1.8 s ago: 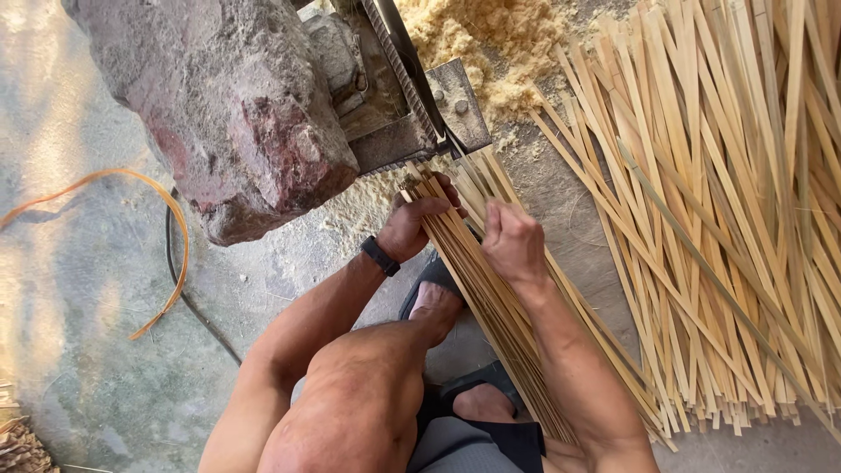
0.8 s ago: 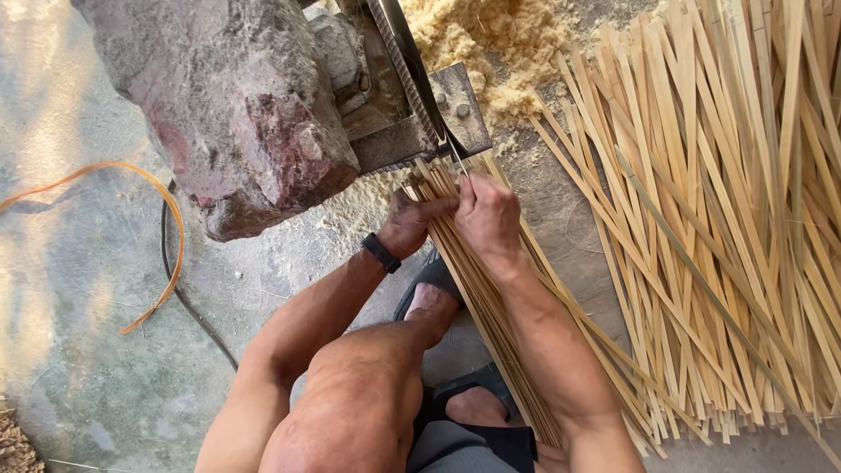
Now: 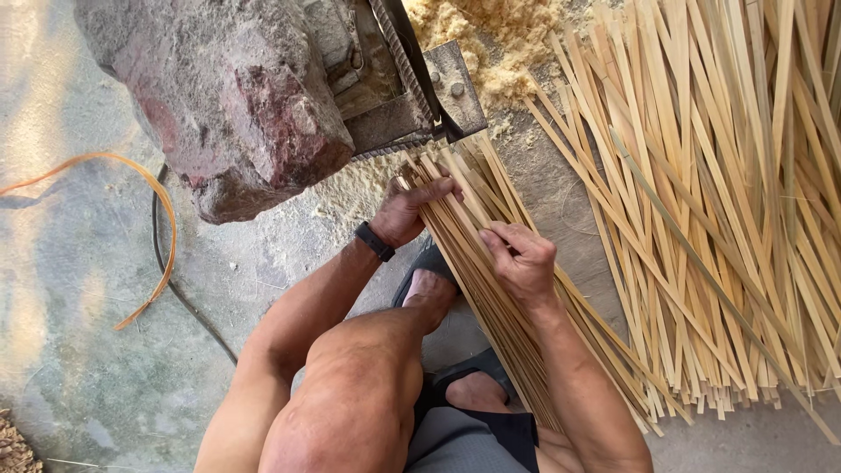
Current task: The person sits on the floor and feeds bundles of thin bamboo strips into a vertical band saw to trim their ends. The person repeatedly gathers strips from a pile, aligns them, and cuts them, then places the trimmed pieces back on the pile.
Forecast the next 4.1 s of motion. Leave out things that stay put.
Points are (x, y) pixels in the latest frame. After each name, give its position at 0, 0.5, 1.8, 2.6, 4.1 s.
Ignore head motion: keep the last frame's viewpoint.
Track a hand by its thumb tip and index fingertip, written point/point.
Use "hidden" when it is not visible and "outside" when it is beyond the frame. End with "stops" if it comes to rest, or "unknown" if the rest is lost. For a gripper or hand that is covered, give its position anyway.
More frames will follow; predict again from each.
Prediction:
right hand: (487, 231)/(487, 222) (467, 176)/(469, 167) (487, 211)/(487, 201) (490, 209)/(488, 200) (495, 219)/(503, 204)

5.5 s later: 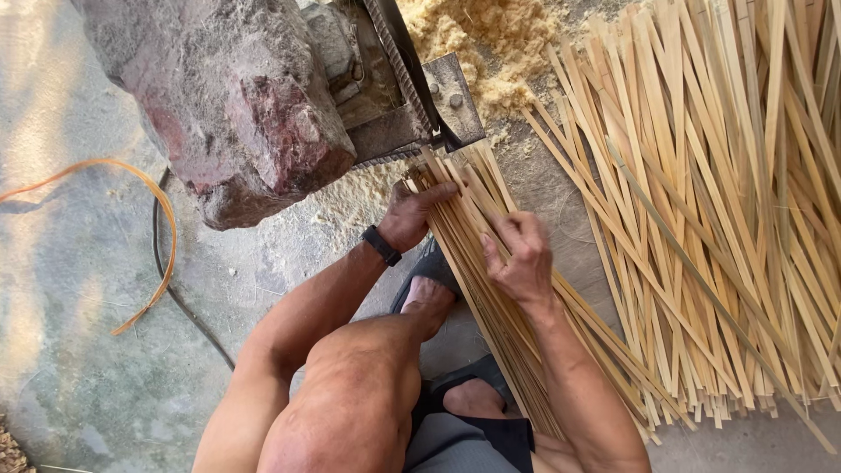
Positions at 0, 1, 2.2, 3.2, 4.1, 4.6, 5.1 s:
thin bamboo strip: hidden hidden hidden hidden hidden (519, 288) (516, 272)
right hand: (487, 229)/(491, 218) (471, 190)/(473, 177) (485, 229)/(497, 204) (494, 221)/(503, 202) (465, 180)/(462, 181) (482, 240)/(486, 221) (466, 186)/(466, 183)

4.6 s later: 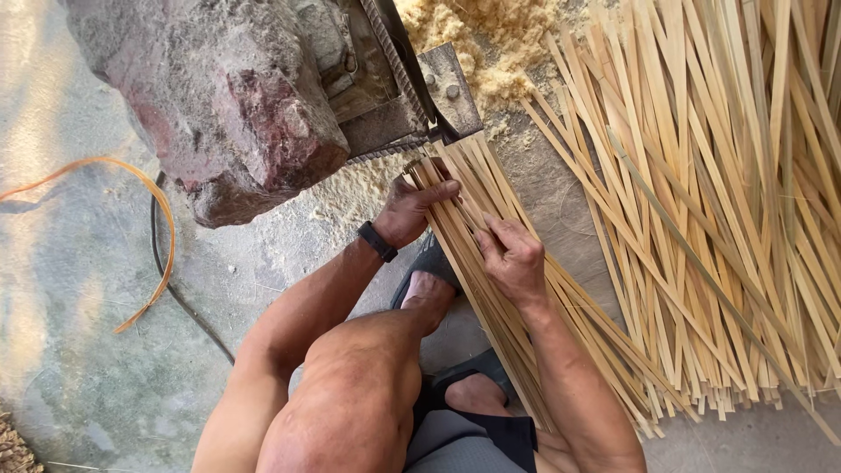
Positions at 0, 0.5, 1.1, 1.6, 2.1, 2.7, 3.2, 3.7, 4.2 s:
thin bamboo strip: (518, 279) (515, 261) hidden hidden hidden hidden hidden hidden hidden
thin bamboo strip: hidden hidden hidden hidden hidden (513, 278) (512, 257) hidden hidden
right hand: (480, 230)/(484, 210) (463, 174)/(463, 171) (482, 199)/(485, 182) (494, 219)/(504, 201) (461, 172)/(464, 162) (480, 234)/(485, 219) (458, 161)/(461, 153) (488, 206)/(487, 196) (488, 209)/(499, 196)

